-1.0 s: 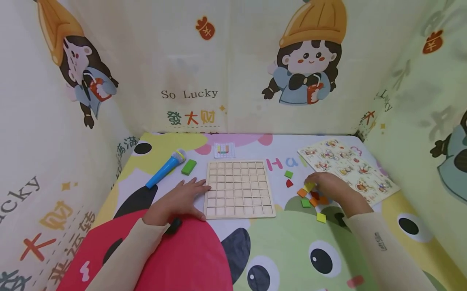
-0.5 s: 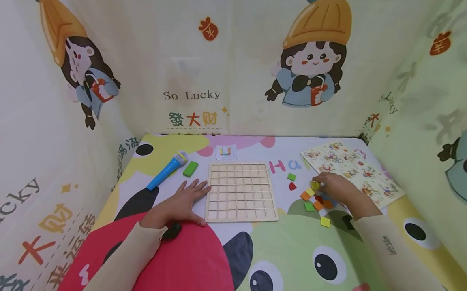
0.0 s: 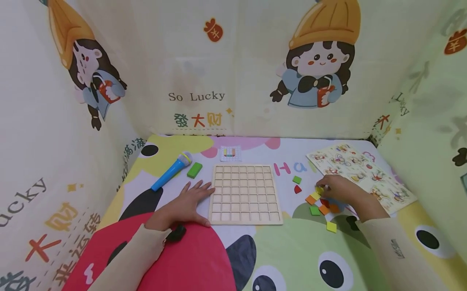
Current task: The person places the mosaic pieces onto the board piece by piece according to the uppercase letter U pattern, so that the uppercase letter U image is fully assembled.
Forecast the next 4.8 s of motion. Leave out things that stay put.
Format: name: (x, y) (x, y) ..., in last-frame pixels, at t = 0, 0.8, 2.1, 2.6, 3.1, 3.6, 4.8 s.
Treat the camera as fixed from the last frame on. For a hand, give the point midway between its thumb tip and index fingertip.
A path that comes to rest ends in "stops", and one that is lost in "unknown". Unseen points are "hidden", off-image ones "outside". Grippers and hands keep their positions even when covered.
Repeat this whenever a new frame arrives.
yellow square tile: (320, 190) (291, 175) (240, 175) (231, 174) stops
right hand: (320, 192) (290, 180) (238, 177) (228, 177) (225, 177) (225, 177) (260, 181)

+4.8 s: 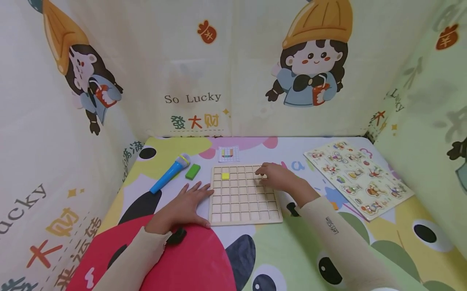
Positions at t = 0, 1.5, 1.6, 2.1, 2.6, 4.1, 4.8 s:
yellow square tile: (313, 194) (313, 194) (313, 194) (312, 192) (310, 191) (278, 185) (250, 183)
right hand: (258, 181) (312, 192) (314, 193) (312, 194) (311, 194) (279, 187) (250, 185)

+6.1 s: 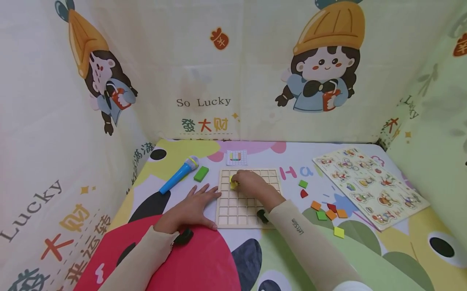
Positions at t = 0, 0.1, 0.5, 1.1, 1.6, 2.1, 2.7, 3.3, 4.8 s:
right hand: (233, 187) (232, 187) (232, 187) (233, 187) (242, 188) (259, 192) (282, 198) (306, 204) (334, 234)

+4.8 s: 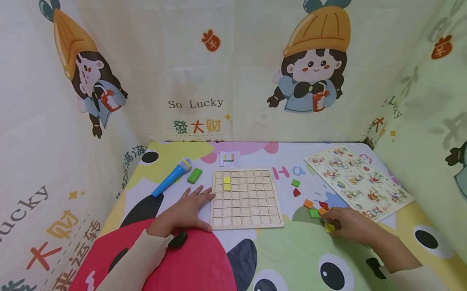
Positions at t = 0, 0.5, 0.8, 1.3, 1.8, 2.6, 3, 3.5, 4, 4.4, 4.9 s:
yellow square tile: (330, 227) (328, 226) (321, 221) (306, 215) (290, 212) (267, 206) (258, 203) (248, 197) (238, 194) (232, 193) (228, 194)
right hand: (327, 231) (324, 228) (317, 225) (304, 220) (288, 217) (264, 210) (255, 206) (245, 201) (234, 197) (228, 196) (225, 197)

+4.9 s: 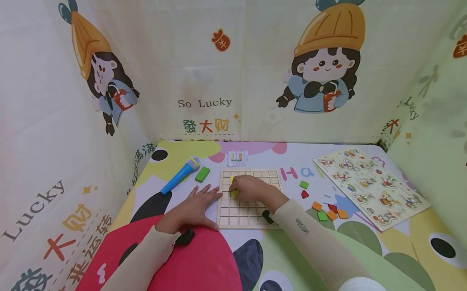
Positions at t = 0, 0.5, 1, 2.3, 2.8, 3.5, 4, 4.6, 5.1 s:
red quarter-circle tile: (305, 195) (305, 195) (305, 195) (305, 195) (305, 195) (305, 193) (301, 193) (294, 192) (279, 193)
right hand: (232, 197) (230, 196) (230, 196) (277, 195) (297, 194) (304, 199) (300, 198) (293, 196) (278, 198)

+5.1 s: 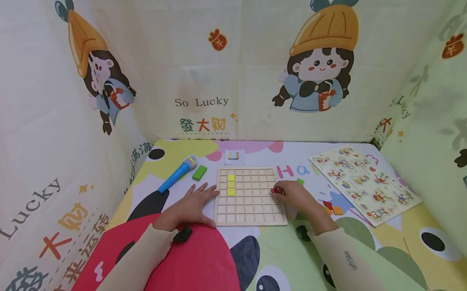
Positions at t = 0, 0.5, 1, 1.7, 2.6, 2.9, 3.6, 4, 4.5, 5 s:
red quarter-circle tile: (275, 191) (259, 193) (246, 195) (236, 196) (231, 197) stops
right hand: (274, 196) (259, 198) (244, 199) (234, 202) (230, 202) (230, 202) (242, 201) (261, 201) (286, 201) (302, 207)

